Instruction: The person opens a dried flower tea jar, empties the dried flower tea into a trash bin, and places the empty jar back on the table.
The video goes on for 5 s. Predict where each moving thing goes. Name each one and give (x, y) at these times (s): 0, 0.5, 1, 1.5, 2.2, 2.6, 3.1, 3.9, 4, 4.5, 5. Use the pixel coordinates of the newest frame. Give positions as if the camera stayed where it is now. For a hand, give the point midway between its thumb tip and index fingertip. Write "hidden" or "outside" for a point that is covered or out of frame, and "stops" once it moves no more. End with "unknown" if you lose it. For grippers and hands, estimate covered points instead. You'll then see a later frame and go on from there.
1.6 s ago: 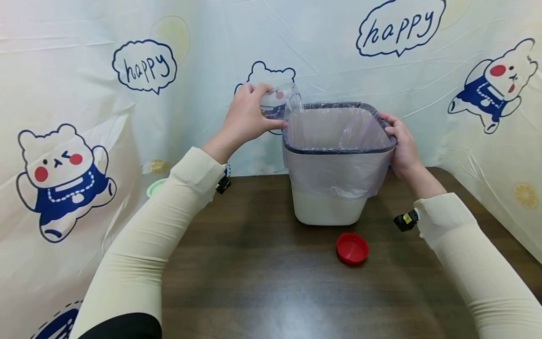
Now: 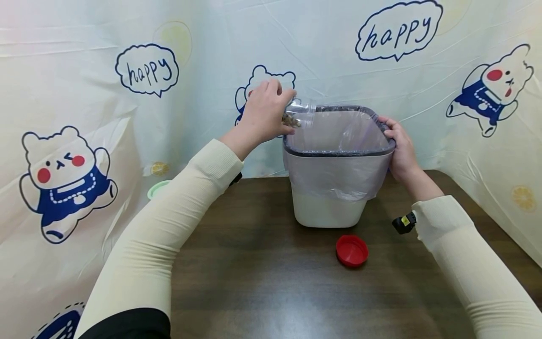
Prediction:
clear lidless plastic jar: (286, 111) (290, 111) (292, 111) (293, 111) (294, 111) (294, 112) (295, 112) stops

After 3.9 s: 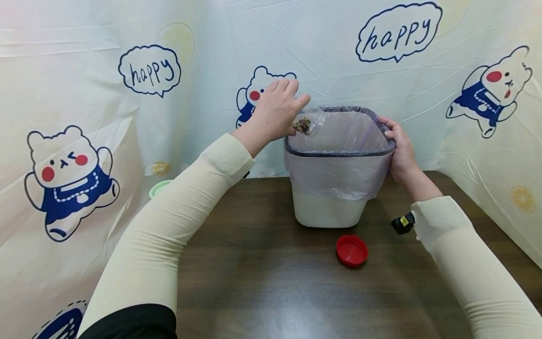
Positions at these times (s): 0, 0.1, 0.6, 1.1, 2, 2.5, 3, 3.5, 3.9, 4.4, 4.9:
clear lidless plastic jar: (297, 111) (297, 111) (299, 111) (300, 112) (302, 111) (303, 110) (305, 108) (310, 106) (313, 107) stops
left hand: (292, 117) (292, 117) (292, 118) (292, 119) (294, 117) (297, 105) (303, 99) (310, 96) (314, 96) stops

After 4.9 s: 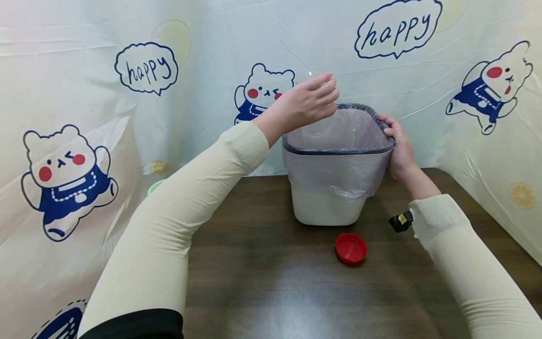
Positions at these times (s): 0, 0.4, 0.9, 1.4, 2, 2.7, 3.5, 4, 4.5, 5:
clear lidless plastic jar: (314, 105) (314, 103) (315, 102) (307, 94) (299, 85) (284, 82) (261, 105) (255, 126) (250, 148) (238, 160)
left hand: (312, 97) (313, 97) (314, 94) (312, 82) (296, 78) (281, 82) (258, 100) (254, 121) (249, 141) (234, 154)

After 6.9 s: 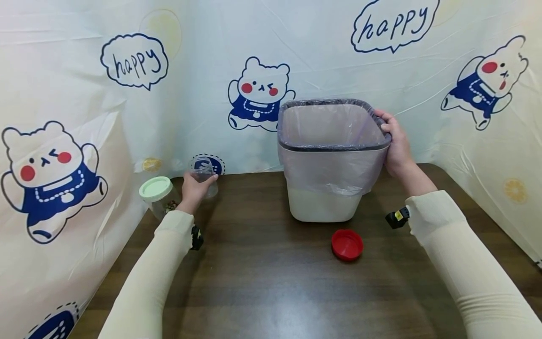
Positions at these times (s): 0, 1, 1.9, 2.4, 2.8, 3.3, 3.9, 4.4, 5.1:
left hand: (196, 174) (195, 179) (192, 175) (190, 168) (186, 163) (163, 154) (137, 173) (139, 192) (150, 198)

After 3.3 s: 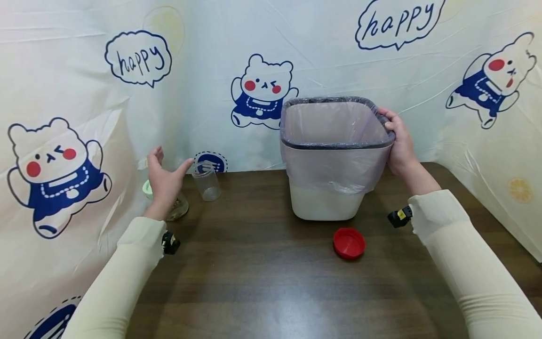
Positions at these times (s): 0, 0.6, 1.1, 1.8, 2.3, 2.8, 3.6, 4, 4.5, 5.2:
tea jar with pale green lid: (167, 200) (167, 200) (167, 200) (165, 197) (165, 197) (168, 198) (181, 202) (194, 203) (207, 208) (235, 216)
left hand: (166, 151) (141, 170) (142, 189) (153, 195) (157, 195) (160, 196) (174, 199) (185, 202) (199, 205) (229, 214)

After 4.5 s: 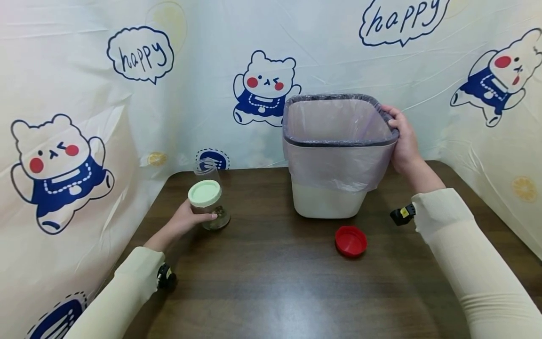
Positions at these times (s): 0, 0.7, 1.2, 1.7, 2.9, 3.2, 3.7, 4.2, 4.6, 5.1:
tea jar with pale green lid: (209, 205) (237, 214) (259, 224) (274, 230) (287, 240) stops
left hand: (201, 203) (231, 212) (253, 222) (269, 229) (282, 239) stops
right hand: (377, 112) (378, 112) (378, 111) (378, 111) (381, 109) (391, 104) (406, 95) (393, 97) (357, 129) (308, 186)

